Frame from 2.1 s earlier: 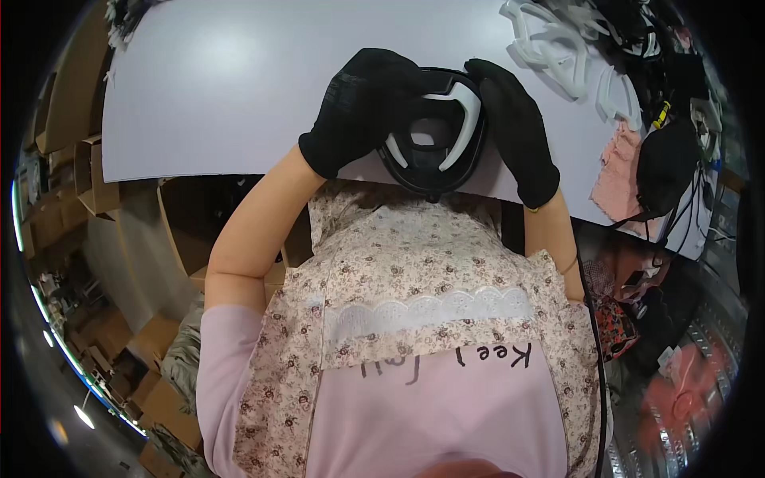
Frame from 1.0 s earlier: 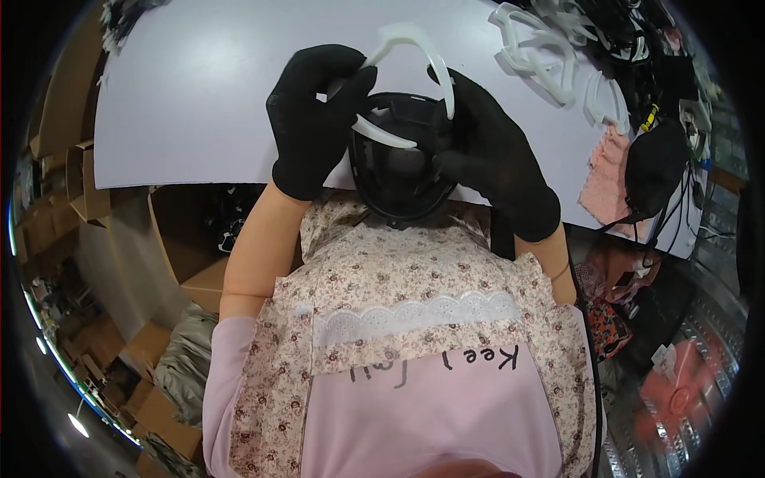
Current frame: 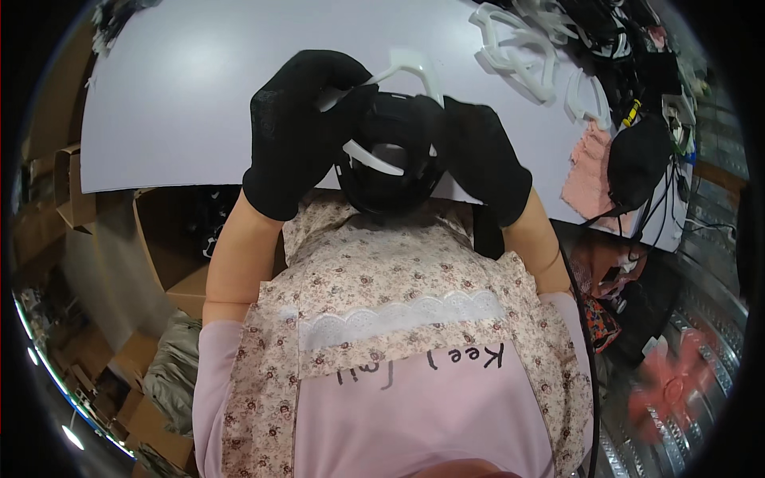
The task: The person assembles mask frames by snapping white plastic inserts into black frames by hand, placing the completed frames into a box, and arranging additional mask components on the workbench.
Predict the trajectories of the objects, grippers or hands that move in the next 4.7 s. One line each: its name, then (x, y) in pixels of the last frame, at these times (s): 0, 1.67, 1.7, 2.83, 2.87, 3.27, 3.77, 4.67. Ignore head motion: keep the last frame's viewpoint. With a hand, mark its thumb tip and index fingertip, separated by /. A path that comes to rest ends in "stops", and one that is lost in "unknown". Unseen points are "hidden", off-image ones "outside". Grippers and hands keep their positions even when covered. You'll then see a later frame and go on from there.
black mask frame: (390, 155) (382, 148) (382, 149) (394, 147) (393, 148) (390, 154) (383, 164) (384, 181)
white U-shaped plastic insert: (388, 108) (384, 130) (384, 132) (395, 130) (396, 132) (390, 141) (387, 155) (385, 178)
left hand: (366, 91)/(358, 68) (367, 113)/(371, 102) (369, 115)/(373, 103) (374, 117)/(379, 92) (380, 119)/(386, 95) (374, 127)/(380, 105) (372, 144)/(376, 125) (367, 170)/(351, 121)
right hand: (416, 144)/(404, 104) (428, 134)/(419, 119) (423, 143)/(418, 133) (472, 125)/(481, 103) (463, 130)/(473, 108) (449, 128)/(453, 106) (437, 141)/(442, 114) (406, 159)/(415, 126)

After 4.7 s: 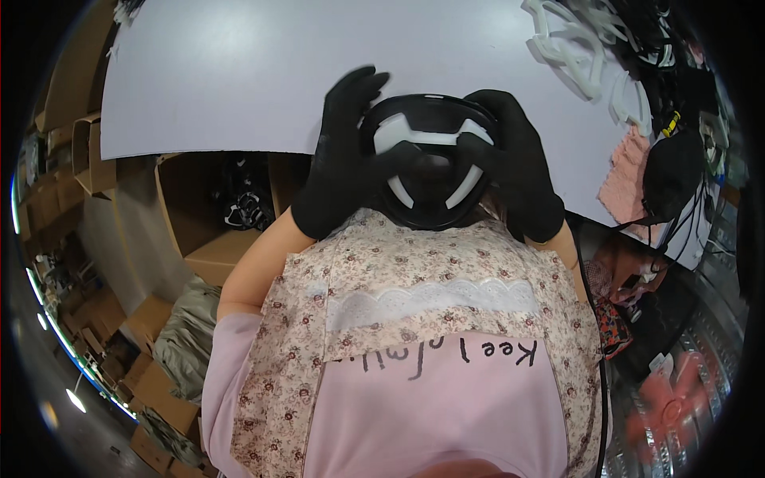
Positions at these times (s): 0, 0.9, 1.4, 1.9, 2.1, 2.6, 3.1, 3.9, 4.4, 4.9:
black mask frame: (430, 159) (421, 176) (444, 105) (423, 172) (421, 175) (414, 117) (418, 173) (380, 97) (385, 107) (423, 155)
white U-shaped plastic insert: (432, 155) (418, 174) (441, 102) (424, 185) (421, 190) (412, 129) (418, 196) (383, 114) (393, 117) (429, 150)
left hand: (413, 145)/(399, 93) (387, 157)/(384, 122) (391, 109)/(387, 85) (405, 168)/(402, 130) (401, 161)/(401, 126) (386, 124)/(380, 84) (390, 167)/(393, 124) (354, 115)/(356, 97) (379, 155)/(341, 92) (381, 147)/(392, 120)
right hand: (456, 138)/(464, 106) (439, 159)/(452, 124) (486, 113)/(503, 91) (439, 152)/(445, 130) (434, 154)/(448, 134) (461, 119)/(483, 49) (431, 169)/(422, 125) (429, 133)/(432, 82) (433, 147)/(429, 96) (427, 134)/(436, 92)

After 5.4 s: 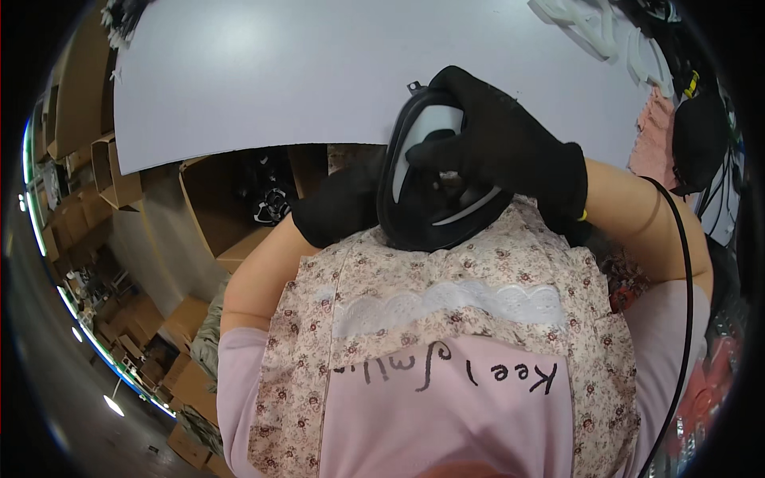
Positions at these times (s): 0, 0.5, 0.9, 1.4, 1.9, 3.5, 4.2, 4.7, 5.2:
black mask frame: (442, 170) (451, 156) (404, 80) (372, 84) (217, 205) hidden hidden hidden hidden
white U-shaped plastic insert: (442, 163) (451, 148) (418, 79) (385, 87) (216, 209) hidden hidden hidden hidden
black mask frame: hidden hidden hidden outside outside (317, 50) (376, 80) (382, 83) (390, 89)
white U-shaped plastic insert: (589, 27) (589, 27) (589, 27) (589, 27) (589, 27) (520, 30) (367, 66) (375, 76) (388, 85)
white U-shaped plastic insert: (555, 10) (555, 10) (555, 10) (555, 10) (555, 10) (447, 36) hidden hidden hidden
left hand: (398, 153)/(429, 153) (399, 126)/(437, 139) (334, 109)/(369, 78) (358, 124)/(327, 84) (217, 211)/(216, 195) (272, 92)/(294, 64) (318, 33)/(345, 35) (339, 54)/(347, 41) (357, 97)/(348, 53)
right hand: (420, 151)/(431, 100) (436, 125)/(440, 89) (466, 50)/(449, 30) (419, 89)/(411, 56) (550, 16)/outside (545, 36)/(557, 30) (381, 46)/(367, 27) (387, 48)/(365, 30) (388, 47)/(393, 7)

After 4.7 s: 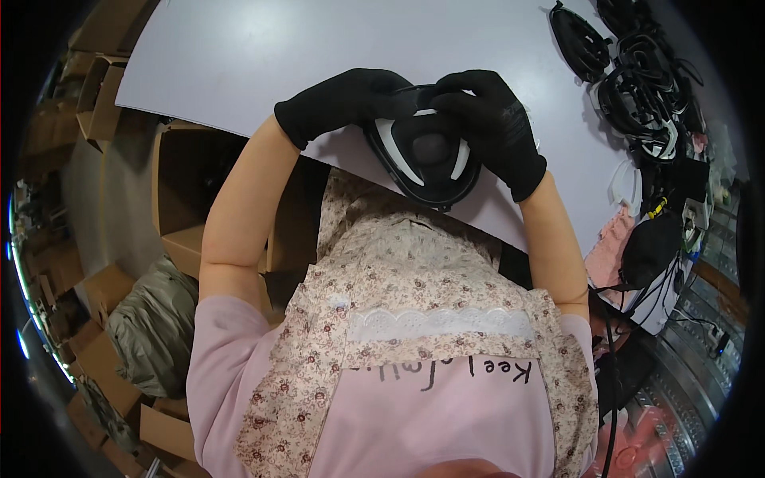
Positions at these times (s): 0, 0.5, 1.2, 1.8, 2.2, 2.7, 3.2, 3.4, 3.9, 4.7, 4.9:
black mask frame: (426, 146) (435, 156) (447, 174) (467, 144) (416, 212) (417, 213) (434, 175) (418, 201) (415, 216) (422, 201) (420, 206)
white U-shaped plastic insert: (423, 137) (436, 151) (450, 171) (466, 143) (417, 236) (416, 235) (427, 190) (419, 213) (418, 236) (430, 215) (428, 218)
left hand: (408, 107)/(408, 93) (412, 153)/(412, 107) (434, 168)/(425, 117) (407, 136)/(413, 118) (400, 214)/(412, 169) (397, 191)/(417, 157) (381, 179)/(381, 155) (381, 197)/(375, 164) (386, 199)/(390, 179) (373, 164)/(374, 129) (379, 160)/(390, 124)
right hand: (447, 120)/(440, 98) (459, 126)/(468, 89) (476, 156)/(490, 126) (526, 149)/(535, 129) (441, 222)/(434, 172) (437, 205)/(440, 183) (463, 168)/(477, 90) (443, 189)/(431, 155) (427, 196)/(429, 176) (471, 192)/(453, 151) (467, 196)/(447, 156)

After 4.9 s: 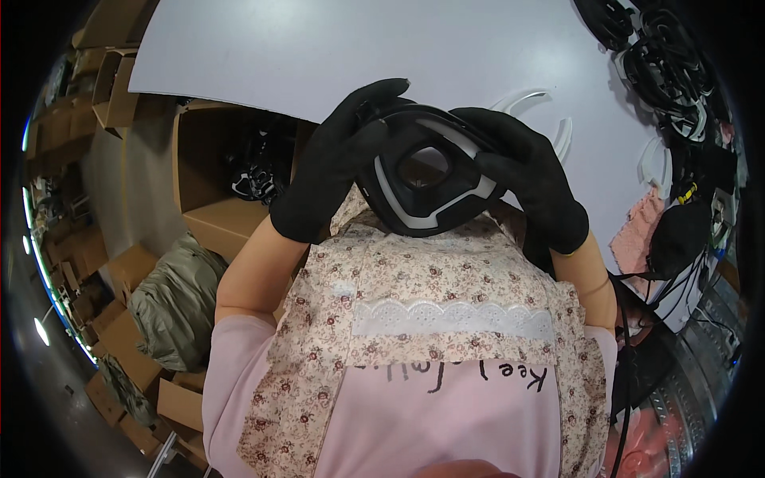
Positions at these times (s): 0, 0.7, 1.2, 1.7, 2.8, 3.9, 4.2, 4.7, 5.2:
black mask frame: (430, 168) (404, 191) (367, 173) (250, 183) hidden hidden hidden hidden hidden
white U-shaped plastic insert: (435, 179) (410, 207) (377, 171) hidden hidden hidden hidden hidden hidden
white U-shaped plastic insert: (535, 123) (535, 123) (535, 123) (535, 123) (558, 132) (466, 63) (464, 59) (462, 80) (454, 182)
black mask frame: (653, 80) (653, 80) (653, 80) (653, 80) (424, 99) (456, 78) (457, 78) (454, 94) (451, 174)
left hand: (380, 118)/(396, 85) (372, 139)/(398, 133) (346, 144)/(362, 129) (250, 188)/(251, 176) (414, 61)/(419, 51) (438, 35)/(428, 16) (440, 37)/(430, 19) (441, 61)/(436, 24) (441, 154)/(440, 115)
right hand: (480, 158)/(460, 117) (440, 160)/(436, 150) (415, 149)/(410, 93) (625, 99)/(655, 86) (541, 167)/(560, 150) (500, 35)/(502, 29) (495, 37)/(497, 30) (487, 64)/(499, 48) (487, 168)/(494, 139)

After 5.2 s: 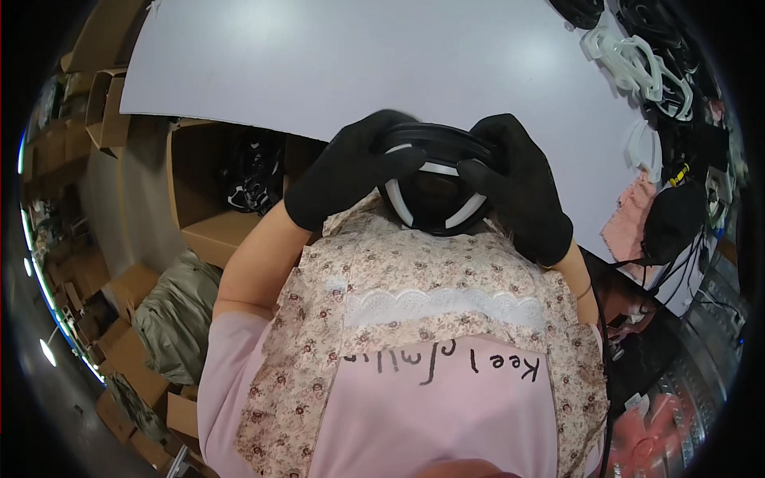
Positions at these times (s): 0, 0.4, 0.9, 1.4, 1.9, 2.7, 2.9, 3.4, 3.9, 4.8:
white U-shaped plastic insert: (433, 185) (450, 140) (422, 212) (425, 185) (444, 193) (430, 126) (429, 157) (456, 194) (449, 216) (457, 216)
black mask frame: (435, 177) (455, 139) (425, 188) (424, 163) (432, 172) (424, 109) (419, 142) (444, 193) (440, 218) (448, 217)
left hand: (418, 159)/(416, 120) (423, 148)/(419, 118) (405, 192)/(419, 148) (402, 145)/(398, 90) (416, 184)/(421, 148) (386, 125)/(393, 109) (385, 120)/(365, 67) (418, 162)/(435, 172) (418, 194)/(436, 199) (424, 232)/(454, 200)
right hand: (464, 169)/(471, 139) (490, 152)/(503, 128) (445, 186)/(445, 150) (453, 156)/(455, 138) (449, 173)/(442, 127) (470, 141)/(471, 113) (467, 156)/(461, 126) (456, 168)/(459, 133) (439, 199)/(448, 170) (451, 192)/(453, 167)

